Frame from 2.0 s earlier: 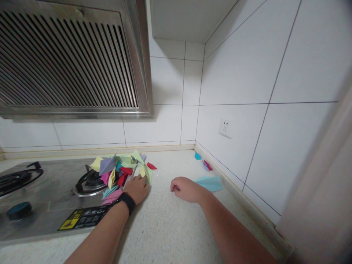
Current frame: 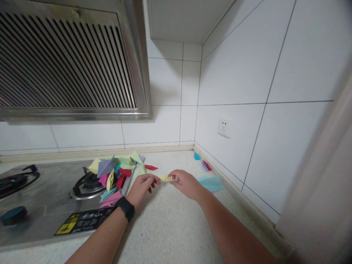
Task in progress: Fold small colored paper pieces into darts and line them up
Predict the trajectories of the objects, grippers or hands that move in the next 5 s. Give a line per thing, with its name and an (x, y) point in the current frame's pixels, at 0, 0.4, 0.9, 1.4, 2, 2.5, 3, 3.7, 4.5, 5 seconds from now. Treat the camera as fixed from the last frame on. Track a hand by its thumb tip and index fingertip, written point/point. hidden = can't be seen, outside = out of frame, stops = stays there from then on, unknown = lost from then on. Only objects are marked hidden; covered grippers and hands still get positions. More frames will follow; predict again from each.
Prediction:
left hand: (155, 179)/(160, 181) (156, 177)/(159, 175) (162, 181)/(164, 182) (162, 182)/(163, 181) (163, 183)/(164, 180) (162, 181)/(163, 183) (162, 181)/(163, 183) (162, 182)/(163, 186) (163, 184)/(164, 185) (166, 189)/(164, 183)
right hand: (173, 183)/(169, 177) (173, 180)/(171, 181) (172, 180)/(171, 182) (171, 182)/(169, 180) (171, 185)/(168, 181) (172, 188)/(167, 182) (168, 187)/(165, 181) (166, 187)/(165, 185) stops

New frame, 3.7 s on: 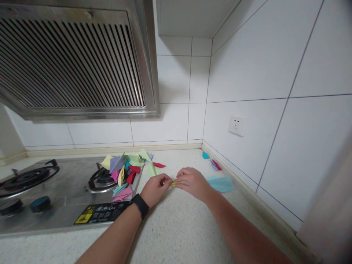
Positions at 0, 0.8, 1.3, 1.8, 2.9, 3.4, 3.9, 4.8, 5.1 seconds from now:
left hand: (171, 180)/(172, 184) (173, 183)/(173, 183) (175, 187)/(173, 181) (171, 183)/(173, 180) stops
right hand: (176, 186)/(174, 183) (176, 183)/(176, 183) (177, 184)/(175, 182) (177, 181)/(176, 182) (178, 175)/(176, 170) (176, 180)/(175, 180) (174, 182)/(175, 183) (174, 184)/(176, 186) (174, 184)/(176, 186)

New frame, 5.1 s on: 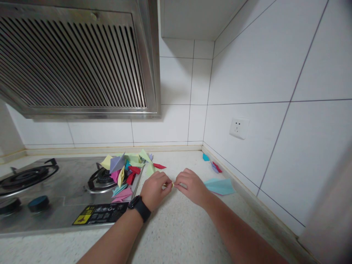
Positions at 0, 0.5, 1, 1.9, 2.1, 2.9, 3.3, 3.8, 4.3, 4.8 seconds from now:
small yellow folded paper: (173, 184) (174, 178) (175, 177) (176, 184) stops
left hand: (170, 183)/(169, 187) (168, 181)/(170, 180) (167, 181)/(170, 180) (170, 184)/(173, 186) (171, 184)/(173, 183) (171, 184)/(172, 186) stops
right hand: (175, 186)/(176, 187) (179, 179)/(180, 181) (181, 176)/(181, 177) (175, 186)/(175, 185) stops

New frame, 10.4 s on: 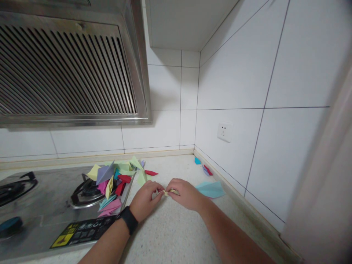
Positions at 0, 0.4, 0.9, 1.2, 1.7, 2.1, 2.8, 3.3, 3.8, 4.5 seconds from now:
right hand: (168, 194)/(166, 194) (169, 194)/(167, 194) (169, 194)/(167, 194) (169, 195)/(167, 194) (169, 195)/(167, 194) (169, 195)/(167, 194) (168, 194)/(166, 196) (168, 195)/(166, 197) (173, 189)/(171, 186) (169, 191)/(168, 190)

